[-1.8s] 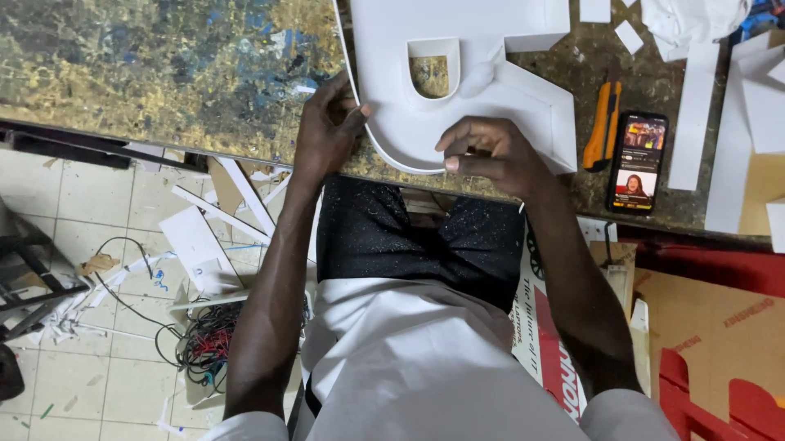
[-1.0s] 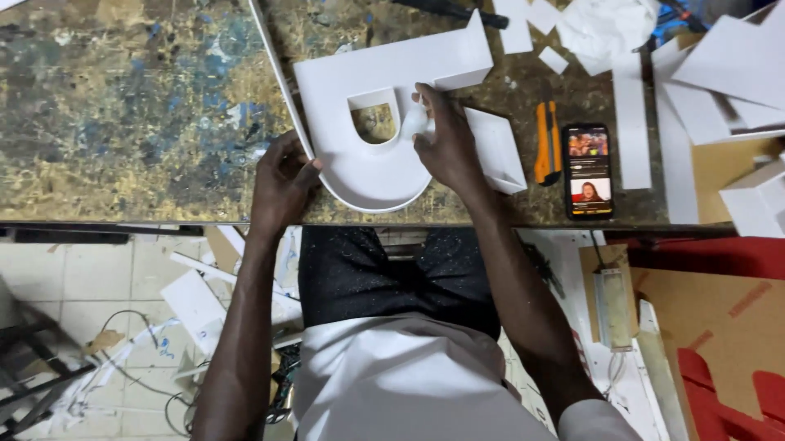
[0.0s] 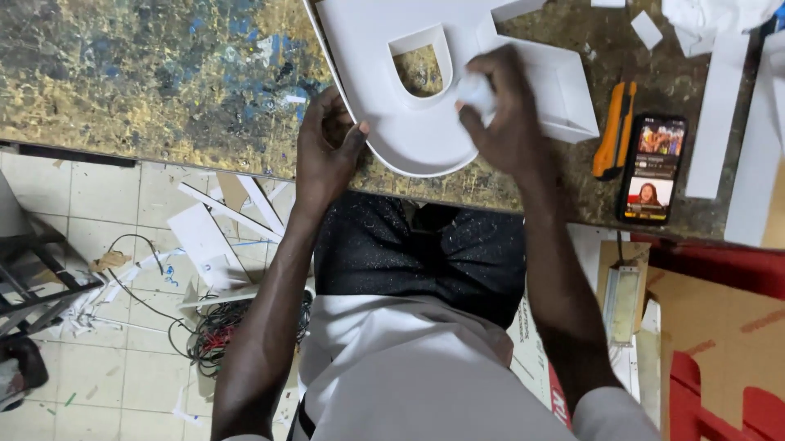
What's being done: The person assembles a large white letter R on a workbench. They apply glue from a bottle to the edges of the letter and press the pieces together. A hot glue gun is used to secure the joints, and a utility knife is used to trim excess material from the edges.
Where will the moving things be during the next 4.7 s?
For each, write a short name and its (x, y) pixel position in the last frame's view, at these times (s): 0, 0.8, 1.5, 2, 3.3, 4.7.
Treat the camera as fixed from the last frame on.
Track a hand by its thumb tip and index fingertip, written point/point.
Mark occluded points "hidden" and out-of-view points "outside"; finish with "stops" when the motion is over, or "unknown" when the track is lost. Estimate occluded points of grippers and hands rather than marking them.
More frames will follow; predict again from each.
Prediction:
large white letter R with raised edges: (454, 29) (450, 49) (449, 46) (448, 40) (440, 26) (453, 25)
small translucent glue bottle: (476, 93) (397, 147) (397, 155) (398, 153) (413, 103) (416, 107)
left hand: (367, 121)/(347, 88) (364, 125)/(337, 89) (358, 112)/(338, 92) stops
right hand: (462, 108)/(470, 74) (387, 169)/(387, 144) (386, 173)/(386, 132) (389, 170)/(390, 122) (410, 120)/(418, 89) (406, 119)/(406, 98)

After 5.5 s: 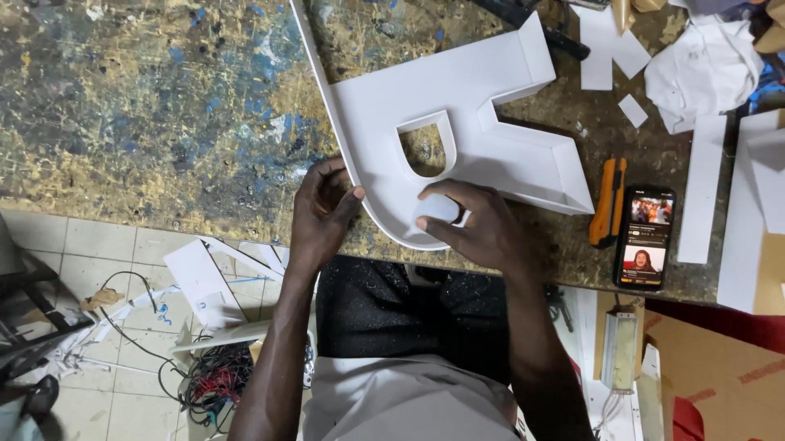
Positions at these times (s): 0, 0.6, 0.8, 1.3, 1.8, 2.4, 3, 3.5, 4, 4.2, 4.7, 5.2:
large white letter R with raised edges: (454, 115) (456, 121) (453, 133) (454, 135) (455, 135) (457, 134) (455, 131) (450, 124) (444, 120) stops
small translucent glue bottle: (438, 209) (446, 211) (414, 229) (411, 229) (409, 229) (410, 226) (455, 206) (447, 192) (439, 206) (408, 217) stops
left hand: (363, 189)/(350, 163) (370, 193)/(352, 167) (369, 196)/(349, 171) (368, 187)/(347, 163) (367, 185)/(352, 159) (370, 186)/(350, 162) (369, 192)/(350, 169) (369, 189)/(348, 167) (371, 191)/(346, 170) (370, 189)/(346, 169) (373, 188)/(330, 140) (358, 177)/(330, 144)
right hand: (424, 219)/(420, 196) (423, 224)/(424, 197) (389, 241)/(393, 210) (395, 240)/(388, 227) (390, 239)/(390, 232) (393, 238)/(394, 206) (436, 198)/(434, 185) (426, 191)/(429, 179) (420, 207)/(416, 197) (391, 232)/(388, 219) (387, 225)/(384, 224) (400, 227)/(395, 220)

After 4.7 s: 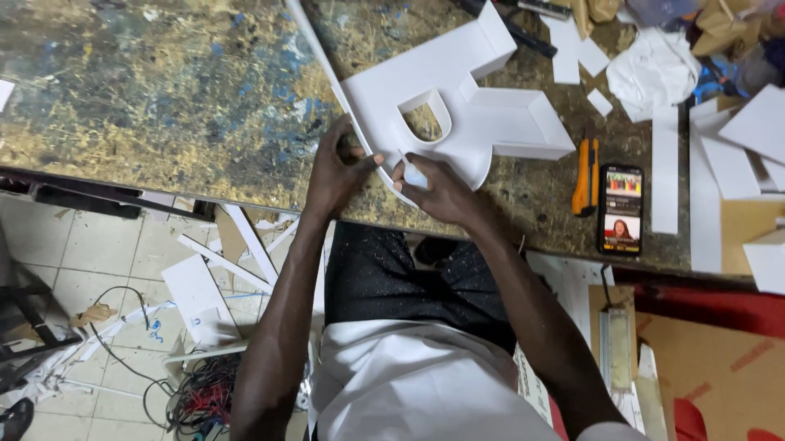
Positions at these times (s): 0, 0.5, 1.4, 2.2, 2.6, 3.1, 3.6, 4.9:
small translucent glue bottle: (415, 175) (414, 176) (508, 167) (511, 179) (444, 149) (439, 138) (423, 140) (431, 138)
left hand: (386, 150)/(348, 113) (372, 142)/(347, 119) (374, 149)/(354, 128) (371, 142)/(354, 127) (376, 143)/(357, 126) stops
right hand: (398, 180)/(395, 179) (409, 183)/(404, 178) (483, 160)/(506, 130) (492, 175)/(513, 141) (430, 152)/(440, 115) (423, 141)/(449, 121) (404, 140)/(416, 131) (411, 137)/(419, 119)

